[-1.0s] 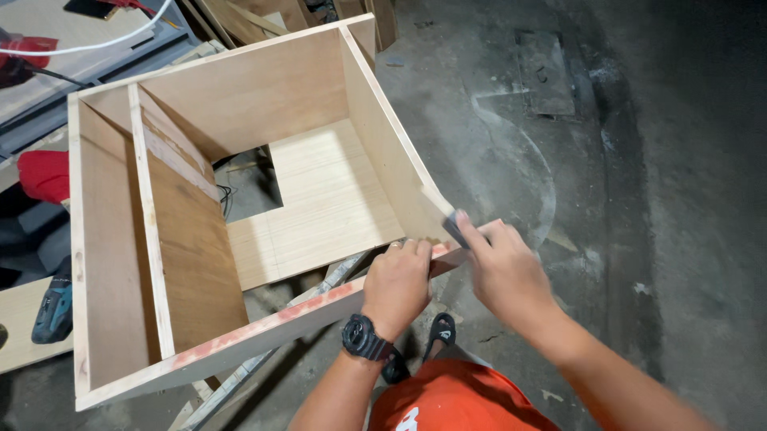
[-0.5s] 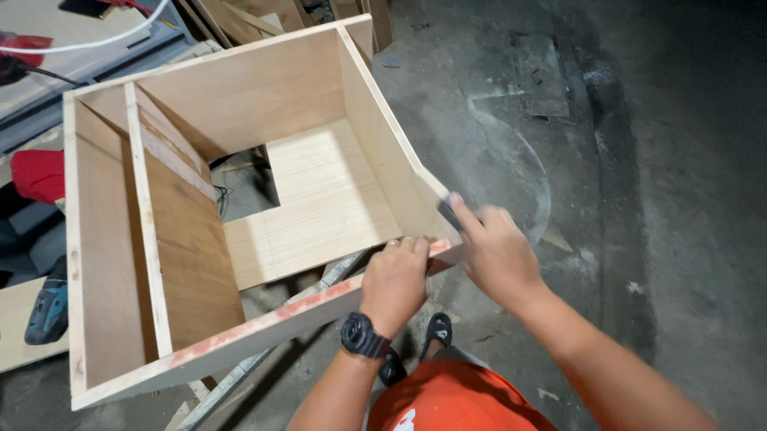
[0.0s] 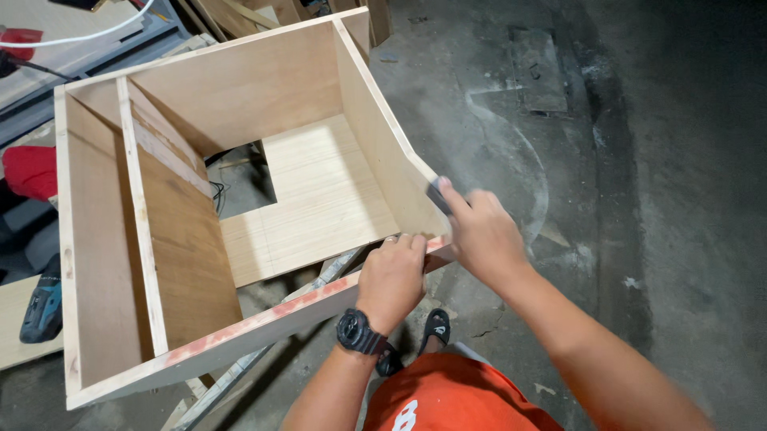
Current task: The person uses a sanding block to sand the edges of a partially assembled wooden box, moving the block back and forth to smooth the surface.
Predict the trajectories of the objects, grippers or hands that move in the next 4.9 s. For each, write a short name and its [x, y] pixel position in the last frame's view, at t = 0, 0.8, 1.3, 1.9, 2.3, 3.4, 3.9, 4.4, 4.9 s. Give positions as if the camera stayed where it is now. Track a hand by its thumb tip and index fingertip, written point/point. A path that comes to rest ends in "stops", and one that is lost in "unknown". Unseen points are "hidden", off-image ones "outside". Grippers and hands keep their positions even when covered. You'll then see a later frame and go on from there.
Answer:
dark gray sanding block: [440, 198] [459, 235] [456, 229] [429, 184] [437, 200] [432, 187] [442, 203] [457, 225] [464, 235]
right hand: [455, 228]/[446, 187] [473, 255]/[460, 218] [467, 250]/[456, 213] [444, 209]/[434, 172] [451, 235]/[442, 189] [450, 216]/[438, 179] [459, 230]/[447, 191] [472, 248]/[461, 211] [478, 259]/[467, 224]

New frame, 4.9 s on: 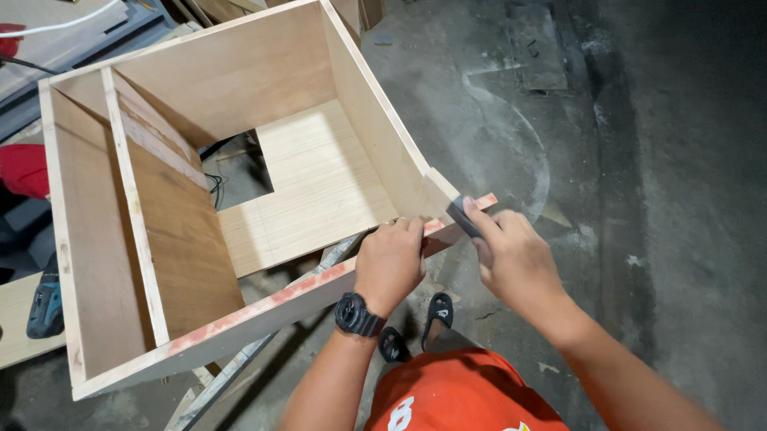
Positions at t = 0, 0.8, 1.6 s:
dark gray sanding block: [464, 217] [436, 177] [431, 171]
right hand: [479, 240]/[467, 205] [454, 208]/[443, 169] [445, 211]/[438, 164]

